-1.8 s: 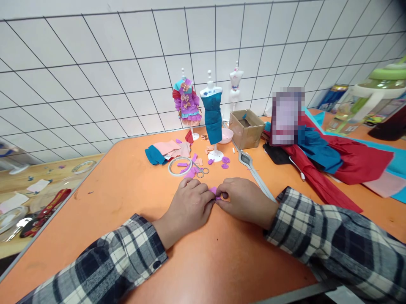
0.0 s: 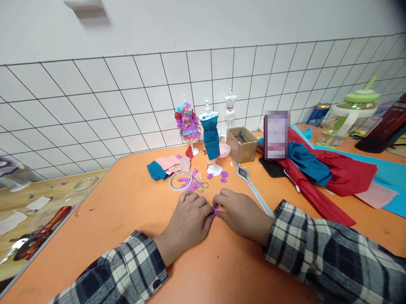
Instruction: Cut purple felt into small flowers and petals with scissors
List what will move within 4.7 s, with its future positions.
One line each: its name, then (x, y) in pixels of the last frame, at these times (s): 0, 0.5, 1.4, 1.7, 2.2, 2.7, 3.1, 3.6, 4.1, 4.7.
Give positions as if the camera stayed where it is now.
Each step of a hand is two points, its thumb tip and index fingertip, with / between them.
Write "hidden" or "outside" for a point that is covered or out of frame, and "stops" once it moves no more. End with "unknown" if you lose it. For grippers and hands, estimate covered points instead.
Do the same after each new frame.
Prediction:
left hand: (213, 214)/(211, 216) (213, 213)/(210, 217) (213, 213)/(214, 216) (213, 214)/(213, 215) (214, 215)/(213, 211) (214, 215)/(214, 214) (212, 214)/(214, 217) (213, 216)/(213, 217) (212, 214)/(212, 213) (217, 221)/(212, 218)
right hand: (219, 211)/(217, 209) (219, 211)/(221, 209) (221, 210)/(219, 213) (221, 210)/(221, 215) (218, 209)/(219, 213) (220, 212)/(220, 214) (220, 212)/(221, 215) (219, 215)/(218, 215) (220, 212)/(222, 217) (219, 212)/(221, 217)

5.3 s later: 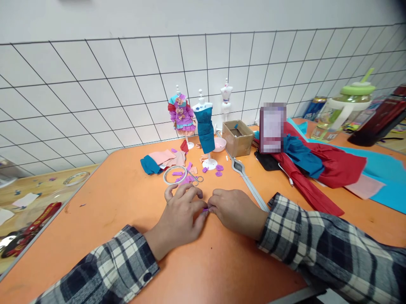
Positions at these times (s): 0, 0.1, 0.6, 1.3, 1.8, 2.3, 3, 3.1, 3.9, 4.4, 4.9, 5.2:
small purple felt flower: (206, 210) (206, 211) (204, 201) (203, 197) (204, 194) (205, 195) (202, 193) (201, 194) (211, 222) (206, 207) (201, 192) (207, 199)
left hand: (205, 210)/(207, 212) (205, 210)/(207, 212) (200, 201)/(200, 207) (198, 198)/(198, 205) (199, 197)/(199, 203) (201, 198)/(202, 205) (197, 194)/(200, 199) (197, 194)/(200, 199) (198, 220)/(204, 224) (200, 211)/(199, 217) (196, 196)/(196, 202) (200, 202)/(200, 205)
right hand: (212, 206)/(213, 209) (212, 206)/(214, 210) (246, 172)/(243, 172) (235, 173)/(234, 175) (206, 206)/(207, 214) (202, 196)/(207, 204) (204, 197)/(202, 204) (203, 204)/(201, 207) (212, 213)/(213, 215) (213, 213)/(218, 215) (207, 201)/(207, 209) (202, 206)/(206, 210)

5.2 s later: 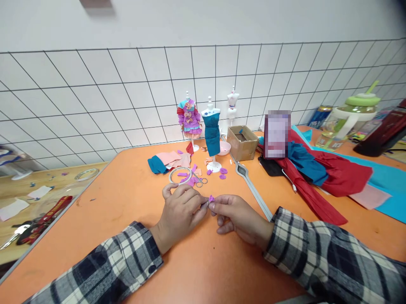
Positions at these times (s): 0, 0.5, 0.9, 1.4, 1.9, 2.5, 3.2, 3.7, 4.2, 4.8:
small purple felt flower: (211, 199) (211, 199) (210, 203) (213, 202) (211, 207) (210, 207) (210, 201) (210, 202) stops
left hand: (205, 201)/(205, 205) (206, 199)/(207, 206) (208, 201)/(205, 210) (207, 200)/(210, 207) (209, 209)/(210, 214) (210, 206)/(210, 208) (212, 207)/(211, 208) (210, 207)/(209, 209) (209, 208)/(208, 210) (212, 210)/(211, 212)
right hand: (207, 205)/(210, 210) (209, 201)/(214, 204) (209, 204)/(212, 205) (210, 205)/(213, 204) (210, 211)/(206, 198) (213, 209)/(213, 210) (211, 204)/(212, 203) (212, 207)/(214, 210) (213, 210)/(214, 212) (217, 211)/(215, 213)

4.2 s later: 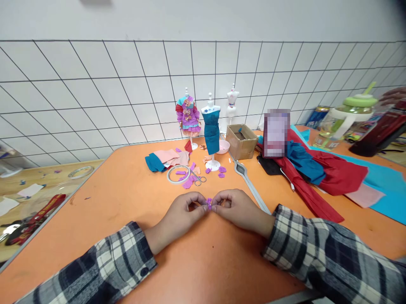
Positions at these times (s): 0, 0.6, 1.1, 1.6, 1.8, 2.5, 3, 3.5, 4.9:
small purple felt flower: (209, 203) (208, 204) (208, 208) (211, 211) (212, 212) (211, 210) (215, 209) stops
right hand: (212, 209)/(213, 211) (216, 210)/(214, 211) (214, 209)/(211, 208) (214, 208)/(214, 210) (214, 210)/(214, 211) (216, 208)/(215, 210) (219, 209)/(221, 208) (221, 207)/(219, 210) (219, 205)/(216, 208)

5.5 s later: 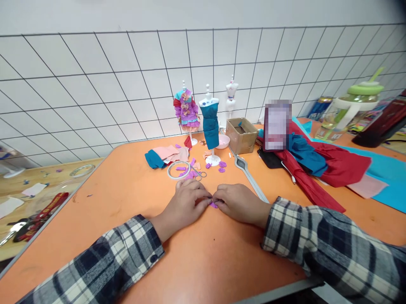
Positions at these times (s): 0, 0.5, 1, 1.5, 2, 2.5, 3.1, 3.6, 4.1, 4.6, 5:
small purple felt flower: (214, 204) (212, 191) (210, 191) (212, 199) (211, 193) (211, 199) (208, 196) (210, 196) (213, 196) (211, 205) (211, 204)
left hand: (210, 199)/(211, 199) (211, 193)/(210, 194) (212, 196)/(210, 189) (214, 201)/(211, 203) (213, 201)/(212, 193) (214, 200)/(211, 205) (213, 198)/(210, 203) (213, 196)/(211, 200) (213, 197)/(213, 199) (214, 204)/(213, 209) (213, 204)/(214, 209)
right hand: (217, 201)/(216, 203) (212, 190)/(212, 195) (214, 192)/(213, 193) (215, 195)/(215, 196) (212, 192)/(214, 194) (213, 198)/(216, 199) (210, 196)/(212, 198) (211, 194)/(214, 195) (213, 196)/(215, 198) (213, 199)/(208, 196) (213, 200)/(211, 201)

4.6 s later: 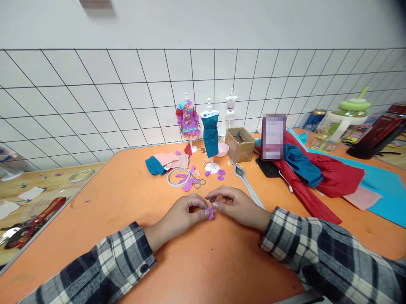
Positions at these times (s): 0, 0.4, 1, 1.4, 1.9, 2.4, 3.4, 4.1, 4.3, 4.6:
small purple felt flower: (210, 213) (210, 212) (201, 199) (199, 195) (193, 190) (196, 201) (201, 211) (201, 212) (203, 213) (203, 215)
small metal scissors: (197, 181) (197, 181) (195, 180) (199, 183) (205, 183) (210, 216) (219, 225) (217, 222) (218, 225) (218, 225)
long purple felt scrap: (188, 185) (188, 185) (188, 185) (194, 182) (197, 186) stops
left hand: (213, 212)/(211, 217) (212, 212)/(213, 217) (205, 200)/(201, 204) (202, 196)/(198, 201) (194, 193)/(193, 196) (197, 201)/(197, 204) (207, 211)/(201, 217) (207, 213)/(202, 218) (208, 215)/(203, 219) (209, 218)/(203, 221)
right hand: (212, 207)/(207, 203) (211, 209)/(210, 209) (201, 182)/(203, 180) (208, 186)/(205, 182) (211, 186)/(208, 184) (211, 237)/(211, 223) (217, 243)/(215, 228) (216, 241)/(217, 232) (216, 243)/(217, 234) (217, 244)/(218, 238)

